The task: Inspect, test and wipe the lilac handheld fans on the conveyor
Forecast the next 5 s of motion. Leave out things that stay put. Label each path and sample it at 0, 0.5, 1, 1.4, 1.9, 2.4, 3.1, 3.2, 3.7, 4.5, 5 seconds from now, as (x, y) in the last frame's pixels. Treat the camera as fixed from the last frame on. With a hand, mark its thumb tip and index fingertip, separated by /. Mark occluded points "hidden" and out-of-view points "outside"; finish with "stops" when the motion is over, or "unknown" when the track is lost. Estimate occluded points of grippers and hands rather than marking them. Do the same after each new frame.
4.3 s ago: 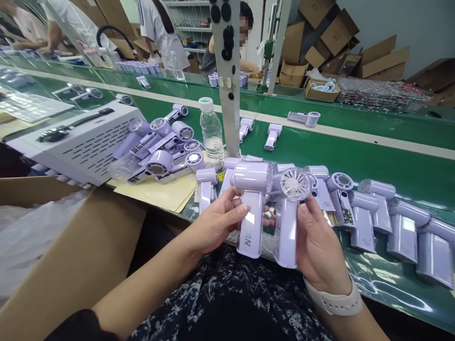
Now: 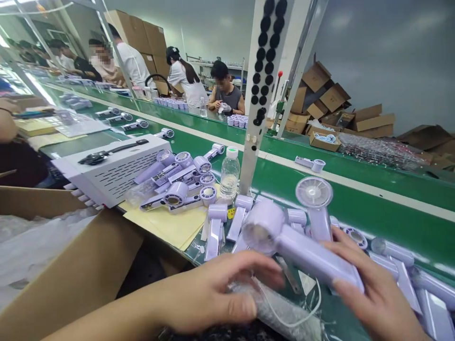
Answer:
lilac handheld fan: (297, 246) (261, 252) (262, 243) (272, 244) (253, 249) (253, 250) (269, 253) (271, 253) (271, 253) (268, 252) (266, 248)
lilac handheld fan: (318, 210) (281, 255) (283, 236) (294, 237) (278, 239) (276, 236) (319, 254) (316, 260) (310, 261) (315, 269) (316, 271)
white charging cable: (299, 322) (309, 335) (277, 300) (285, 294) (275, 293) (284, 284) hidden hidden hidden hidden hidden
left hand: (268, 340)/(286, 284) (275, 278)/(276, 256) (240, 230)/(266, 238) (253, 239)/(281, 251) (233, 237)/(266, 253) (232, 238)/(263, 244) (284, 282)/(279, 249) (287, 283)/(282, 255) (285, 280)/(276, 261) (279, 270)/(272, 256) (279, 273)/(273, 255)
right hand: (318, 271)/(312, 242) (289, 273)/(277, 280) (273, 297)/(272, 317) (286, 291)/(282, 321) (280, 289)/(282, 325) (284, 283)/(278, 307) (312, 271)/(308, 253) (309, 275)/(308, 254) (302, 279)/(301, 257) (313, 278)/(302, 265) (314, 277)/(303, 268)

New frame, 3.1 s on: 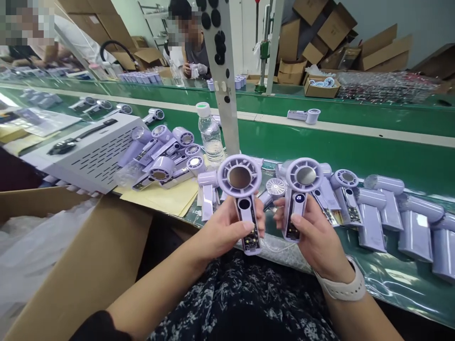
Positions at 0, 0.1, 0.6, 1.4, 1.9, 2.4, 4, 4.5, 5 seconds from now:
lilac handheld fan: (244, 202) (245, 202) (249, 203) (246, 203) (243, 200) (250, 203) (268, 213) (257, 223) (243, 238)
lilac handheld fan: (299, 196) (296, 203) (291, 205) (295, 210) (295, 211) (297, 212) (309, 221) (315, 233) (323, 251)
left hand: (256, 223)/(256, 197) (258, 223)/(259, 202) (259, 222)/(256, 209) (253, 214)/(253, 206) (254, 217)/(254, 205) (264, 223)/(255, 203) (267, 230)/(263, 205) unknown
right hand: (290, 212)/(289, 199) (288, 215)/(290, 200) (283, 220)/(284, 204) (291, 217)/(283, 209) (292, 216)/(284, 211) (312, 209)/(284, 219) (319, 215)/(308, 193) unknown

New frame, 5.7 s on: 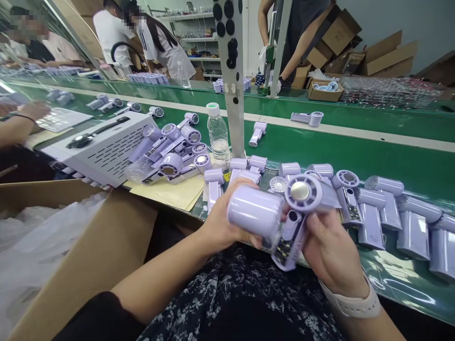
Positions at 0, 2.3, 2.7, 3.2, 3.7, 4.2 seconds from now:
lilac handheld fan: (214, 186) (196, 187) (218, 166) (219, 173) (251, 174) (226, 177)
lilac handheld fan: (257, 133) (271, 135) (242, 153) (240, 165) (270, 165) (248, 167)
white charging cable: (276, 244) (276, 244) (276, 244) (255, 223) (269, 218) (260, 214)
left hand: (265, 242)/(257, 191) (203, 187)/(195, 172) (191, 144)/(231, 155) (190, 150)/(229, 169) (226, 163)/(262, 179) (198, 164)/(239, 180)
right hand: (309, 211)/(307, 193) (257, 147)/(260, 142) (256, 179)/(240, 180) (252, 221)/(248, 225) (270, 209)/(265, 230) (260, 210)/(259, 230)

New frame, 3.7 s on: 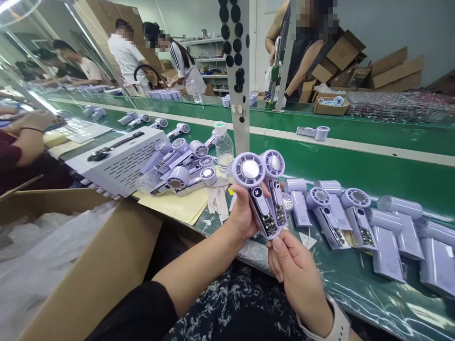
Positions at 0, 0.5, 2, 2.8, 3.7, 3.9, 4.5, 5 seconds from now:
lilac handheld fan: (256, 192) (229, 193) (176, 224) (173, 226) (215, 180) (227, 194) (252, 214) (249, 210)
lilac handheld fan: (275, 186) (253, 186) (190, 219) (189, 182) (297, 209) (294, 209) (291, 218) (292, 224)
white charging cable: (274, 238) (265, 233) hidden hidden (272, 262) (272, 262) hidden hidden
white wiping cloth: (218, 201) hidden (214, 190) hidden (216, 194) stops
left hand: (232, 184)/(268, 198) (205, 184)/(245, 199) (146, 209)/(193, 233) (171, 256)/(180, 219) (216, 184)/(212, 181) (226, 194)/(234, 195) (259, 238)/(258, 221) (258, 222)/(255, 214)
right hand: (276, 230)/(270, 251) (265, 230)/(264, 251) (214, 192)/(216, 181) (194, 216)/(194, 199) (286, 221)/(284, 212) (293, 222)/(282, 215) (290, 233)/(280, 225) (293, 230)/(281, 229)

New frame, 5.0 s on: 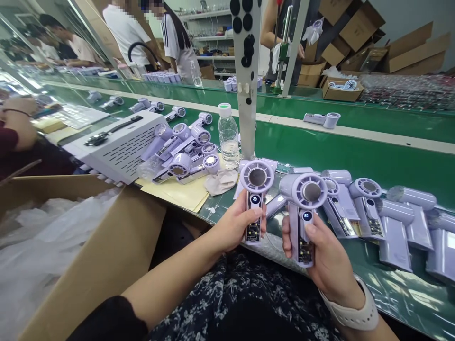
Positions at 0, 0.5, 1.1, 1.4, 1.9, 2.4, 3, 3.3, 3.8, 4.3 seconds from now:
lilac handheld fan: (255, 199) (259, 200) (250, 211) (186, 202) (188, 207) (193, 228) (246, 216) (278, 209) (284, 209) (281, 212)
lilac handheld fan: (304, 214) (303, 209) (295, 210) (206, 196) (205, 204) (215, 230) (258, 197) (317, 224) (329, 228) (321, 222)
white wiping cloth: (220, 182) (220, 182) (220, 182) (237, 177) (205, 165) (185, 192) (222, 181) (238, 176) stops
left hand: (265, 212)/(261, 203) (269, 211)/(265, 206) (239, 200)/(269, 214) (166, 189)/(203, 204) (168, 190)/(199, 214) (182, 201)/(204, 236) unknown
right hand: (301, 220)/(287, 219) (302, 215)/(287, 217) (298, 212)/(282, 205) (233, 176)/(232, 183) (213, 159)/(209, 164) (176, 189)/(184, 200) (253, 209)/(247, 191) (324, 213)/(308, 205) (337, 213)/(319, 222) (330, 209)/(318, 192)

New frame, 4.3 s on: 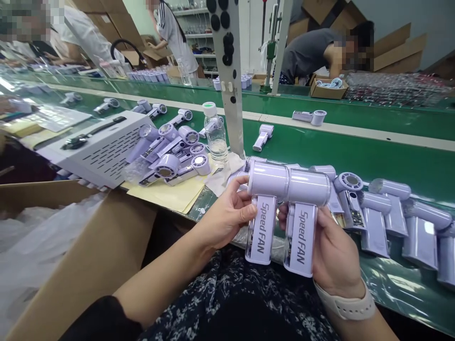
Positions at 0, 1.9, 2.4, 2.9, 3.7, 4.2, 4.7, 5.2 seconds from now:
lilac handheld fan: (264, 208) outside hidden hidden hidden hidden hidden hidden
lilac handheld fan: (304, 216) outside hidden hidden hidden hidden hidden hidden
lilac handheld fan: hidden (241, 194) (227, 174) (167, 179) (219, 170) (231, 177) (231, 181) (225, 187)
lilac handheld fan: (262, 137) (262, 137) (262, 137) (279, 133) (241, 162) (256, 169) (254, 173) (249, 174)
white charging cable: hidden (273, 244) (273, 244) (273, 244) (251, 226) (253, 225) (257, 225) (259, 221)
left hand: (264, 207)/(257, 179) (245, 181)/(249, 162) (234, 173)/(234, 170) (160, 162)/(188, 167) (187, 153)/(230, 167) (204, 163)/(241, 177) (206, 177)/(243, 188) (195, 183)/(239, 193)
right hand: (312, 203)/(302, 187) outside (320, 147)/(325, 141) (278, 141)/(278, 137) (249, 223)/(246, 231) (250, 222)/(256, 245) (253, 224)/(252, 243) (261, 215)/(262, 241)

